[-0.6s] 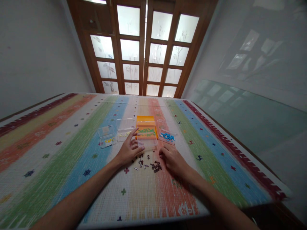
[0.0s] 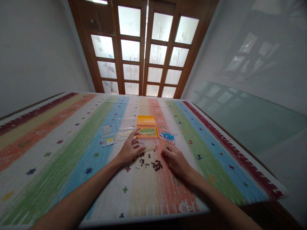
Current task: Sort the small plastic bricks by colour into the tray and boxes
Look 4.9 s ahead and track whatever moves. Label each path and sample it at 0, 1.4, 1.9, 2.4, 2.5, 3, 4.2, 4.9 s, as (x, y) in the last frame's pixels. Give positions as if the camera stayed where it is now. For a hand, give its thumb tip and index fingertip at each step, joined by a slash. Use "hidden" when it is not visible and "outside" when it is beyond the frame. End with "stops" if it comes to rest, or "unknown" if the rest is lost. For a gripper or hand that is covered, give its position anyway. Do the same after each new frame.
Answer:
right hand: (165, 154)/(163, 158) (151, 138)/(148, 139) (153, 138)/(149, 138) (158, 140)/(155, 140) (157, 143)/(153, 140) (155, 151)/(151, 139) (156, 153)/(151, 143) (155, 153)/(152, 144)

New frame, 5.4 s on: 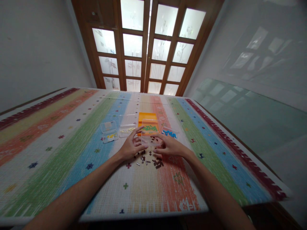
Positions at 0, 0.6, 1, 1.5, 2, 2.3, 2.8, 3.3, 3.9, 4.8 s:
right hand: (155, 151)/(151, 138) (156, 147)/(151, 136) (155, 145)/(152, 137) (156, 143)/(158, 145) (158, 147)/(160, 147) (158, 149)/(157, 150) (156, 143)/(155, 145) (146, 138)/(143, 140) (155, 151)/(151, 152) (155, 154)/(152, 156)

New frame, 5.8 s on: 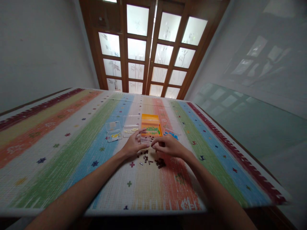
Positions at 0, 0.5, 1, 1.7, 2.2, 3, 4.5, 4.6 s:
right hand: (154, 147)/(152, 148) (152, 139)/(148, 139) (160, 151)/(157, 152) (158, 151)/(154, 152) (148, 142)/(145, 145) (152, 151)/(146, 152) (153, 155)/(150, 157) (153, 155)/(150, 155)

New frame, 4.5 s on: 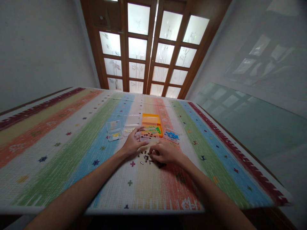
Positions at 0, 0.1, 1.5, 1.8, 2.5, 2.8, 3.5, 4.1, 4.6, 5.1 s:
right hand: (153, 155)/(151, 157) (154, 155)/(151, 155) (155, 153)/(151, 154) (152, 153)/(149, 155) (150, 155)/(146, 156) (153, 155)/(151, 155) (156, 154)/(154, 154) (155, 154)/(153, 156) (151, 143)/(149, 144) (150, 139)/(147, 142)

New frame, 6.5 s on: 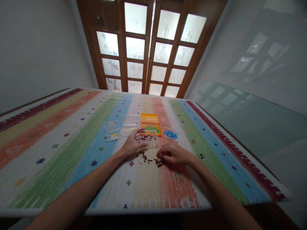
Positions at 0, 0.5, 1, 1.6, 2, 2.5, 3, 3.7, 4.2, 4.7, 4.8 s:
right hand: (164, 157)/(158, 160) (165, 158)/(160, 160) (162, 157)/(161, 159) (160, 150)/(160, 152) (149, 158)/(144, 159) (152, 156)/(150, 157) (150, 156)/(149, 159) (151, 164)/(147, 168) (154, 160)/(148, 160) (150, 161)/(146, 162) (148, 163)/(146, 164)

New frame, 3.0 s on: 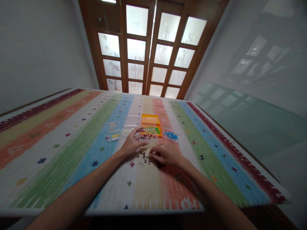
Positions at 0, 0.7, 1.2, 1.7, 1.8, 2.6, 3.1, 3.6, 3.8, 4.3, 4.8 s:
right hand: (150, 157)/(150, 159) (151, 165)/(148, 168) (155, 161)/(148, 161) (151, 162)/(147, 163) (148, 163)/(147, 165) (139, 172)/(145, 165) (139, 162)/(142, 162) (143, 160)/(142, 161) (143, 159)/(142, 161) (142, 156)/(142, 159) (144, 155)/(143, 157)

